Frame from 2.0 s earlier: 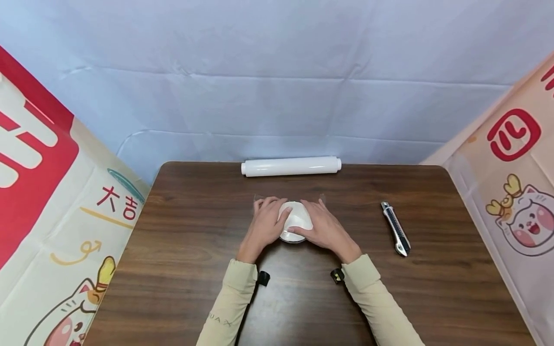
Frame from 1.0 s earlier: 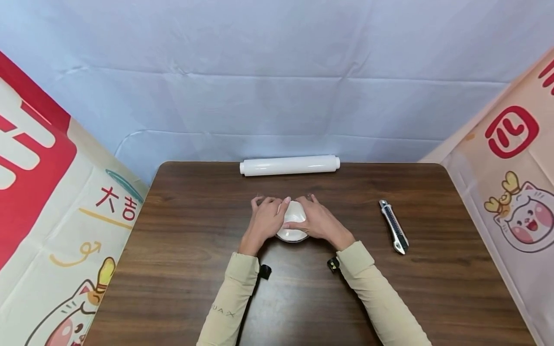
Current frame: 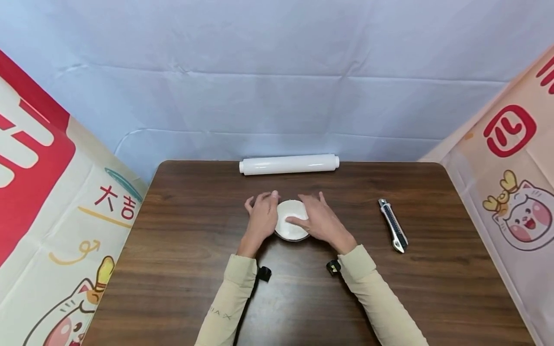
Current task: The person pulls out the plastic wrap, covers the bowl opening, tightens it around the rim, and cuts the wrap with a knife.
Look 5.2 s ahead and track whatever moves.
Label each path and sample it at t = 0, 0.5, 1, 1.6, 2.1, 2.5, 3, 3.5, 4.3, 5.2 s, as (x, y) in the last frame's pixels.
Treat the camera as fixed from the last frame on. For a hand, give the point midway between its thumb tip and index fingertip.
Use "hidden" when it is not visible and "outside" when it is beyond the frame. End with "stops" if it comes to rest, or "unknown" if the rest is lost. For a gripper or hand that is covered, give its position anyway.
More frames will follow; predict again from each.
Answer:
left hand: (283, 197) (253, 218) (263, 209) (273, 204) (278, 200) (282, 196) (285, 197) (286, 200) stops
right hand: (301, 205) (347, 205) (332, 202) (318, 201) (316, 200) (312, 198) (310, 199) (306, 202) (306, 198) (312, 212)

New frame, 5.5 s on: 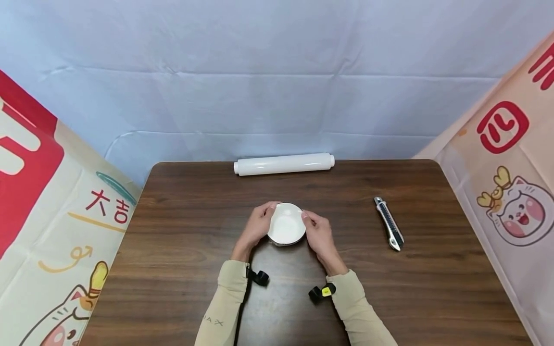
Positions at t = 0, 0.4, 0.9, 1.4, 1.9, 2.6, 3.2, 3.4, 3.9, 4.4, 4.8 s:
left hand: (286, 203) (285, 205) (284, 210) (281, 214) (282, 215) (277, 218) (272, 218) (275, 207) (282, 202) (285, 204) (283, 211)

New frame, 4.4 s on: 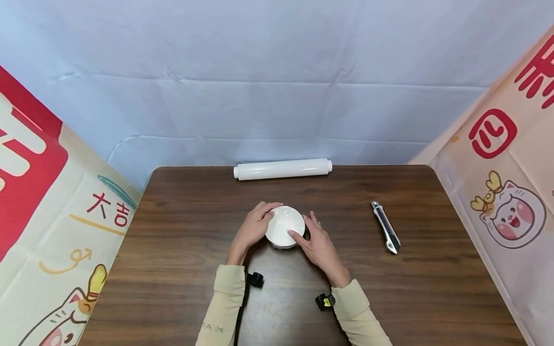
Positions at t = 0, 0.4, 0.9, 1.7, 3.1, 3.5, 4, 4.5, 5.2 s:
left hand: (284, 207) (282, 214) (278, 218) (277, 220) (280, 231) (278, 226) stops
right hand: (301, 223) (303, 222) (310, 228) (307, 221) (311, 216) (307, 216) stops

